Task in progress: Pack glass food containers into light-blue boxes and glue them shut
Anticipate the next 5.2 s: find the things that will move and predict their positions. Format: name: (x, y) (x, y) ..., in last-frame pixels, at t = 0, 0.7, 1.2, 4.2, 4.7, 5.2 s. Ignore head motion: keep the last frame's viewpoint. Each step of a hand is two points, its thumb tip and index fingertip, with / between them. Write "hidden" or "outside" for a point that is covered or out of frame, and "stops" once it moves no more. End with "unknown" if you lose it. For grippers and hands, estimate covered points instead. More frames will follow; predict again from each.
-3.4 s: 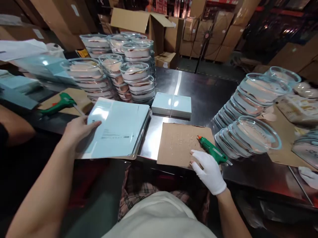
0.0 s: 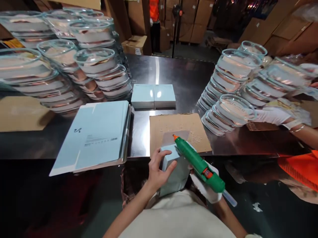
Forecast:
green hot glue gun: (199, 164) (207, 140) (204, 135) stops
light-blue box: (174, 169) (174, 167) (176, 170) (216, 154) (184, 156) (174, 158)
glass food container: (237, 108) (237, 108) (237, 108) outside (186, 157) hidden
left hand: (173, 161)/(170, 154) (166, 164)/(163, 156) (167, 166)/(163, 158) (219, 172)/(200, 138) (165, 167)/(156, 152) (162, 165)/(159, 152)
right hand: (191, 171)/(192, 169) (201, 144)/(200, 150) (185, 146)/(182, 142) outside (199, 171)/(202, 135) (190, 154)/(197, 142)

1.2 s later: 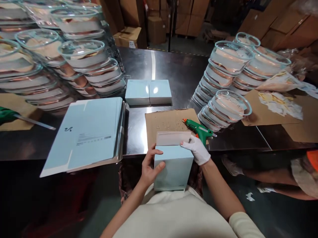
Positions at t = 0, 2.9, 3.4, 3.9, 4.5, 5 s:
green hot glue gun: (200, 130) (200, 130) (200, 130) (200, 130) (199, 129) (218, 131)
light-blue box: (172, 165) (212, 149) (180, 151) (170, 154) (170, 147) (168, 161)
glass food container: (232, 104) outside (181, 153) hidden hidden hidden
left hand: (163, 162)/(159, 154) (214, 166)/(196, 134) (161, 163)/(152, 149) (158, 161)/(155, 148) (164, 162)/(158, 152) (165, 155)/(160, 150)
right hand: (181, 142)/(178, 138) outside (194, 166)/(198, 130) (186, 150)/(193, 137) (198, 143)/(203, 140) (201, 143)/(204, 145)

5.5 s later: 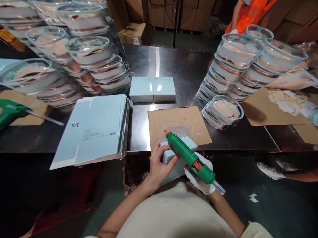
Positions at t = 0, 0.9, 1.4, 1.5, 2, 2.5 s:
green hot glue gun: (190, 157) (203, 127) (207, 131) stops
light-blue box: (176, 161) (174, 163) (175, 167) (173, 167) (177, 129) (188, 84)
left hand: (176, 154)/(173, 149) (169, 156)/(164, 151) (166, 153)/(161, 150) (167, 153)/(164, 152) (146, 113)/(150, 109) (169, 98)/(163, 90)
right hand: (183, 167)/(188, 162) (199, 134)/(201, 132) (186, 160)/(180, 148) (185, 160)/(180, 151) (184, 146)/(179, 142) (185, 97)/(183, 89)

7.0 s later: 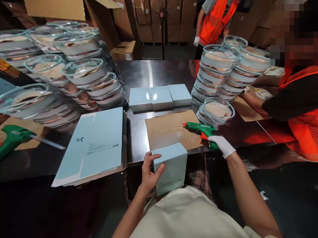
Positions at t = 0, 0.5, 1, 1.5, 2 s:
green hot glue gun: (203, 131) (201, 158) (198, 153) (204, 134) (203, 133)
left hand: (162, 164)/(159, 158) (174, 159)/(171, 153) (170, 162)/(167, 155) (162, 162)/(159, 156) (160, 162)/(151, 151)
right hand: (206, 138)/(208, 141) (193, 166)/(195, 165) (193, 163)/(197, 162) (205, 134)/(209, 142) (188, 157)/(178, 149)

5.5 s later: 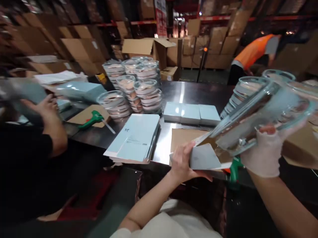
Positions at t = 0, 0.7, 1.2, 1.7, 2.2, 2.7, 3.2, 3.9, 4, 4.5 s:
green hot glue gun: (235, 167) (235, 167) (235, 167) (235, 167) (227, 159) (240, 168) (230, 162) (221, 156) (220, 151) (220, 151)
light-blue box: (201, 155) (181, 162) (182, 160) (179, 162) (178, 157) (191, 177) (190, 180) (186, 179) (191, 181) (187, 182)
left hand: (209, 182)/(192, 144) (177, 179)/(163, 152) (170, 182)/(171, 161) (171, 186)/(169, 166) (175, 169)/(168, 158) (190, 171)/(187, 163) (192, 173)/(188, 165) (182, 170)/(177, 162) (187, 174)/(181, 166) (183, 168)/(181, 165)

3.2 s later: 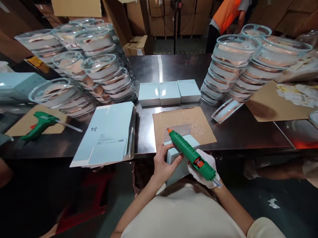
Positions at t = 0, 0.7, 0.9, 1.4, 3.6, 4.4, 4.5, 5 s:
green hot glue gun: (216, 134) (207, 130) (206, 126) stops
light-blue box: (179, 161) (174, 162) (180, 162) (176, 164) (145, 86) stops
light-blue box: (105, 133) (105, 133) (105, 133) (105, 133) (156, 151) (166, 158) (178, 156) (181, 160)
left hand: (180, 154)/(175, 147) (169, 155)/(163, 148) (174, 158)/(168, 150) (169, 152)/(167, 150) (154, 151)/(146, 142) (154, 171)/(146, 155) unknown

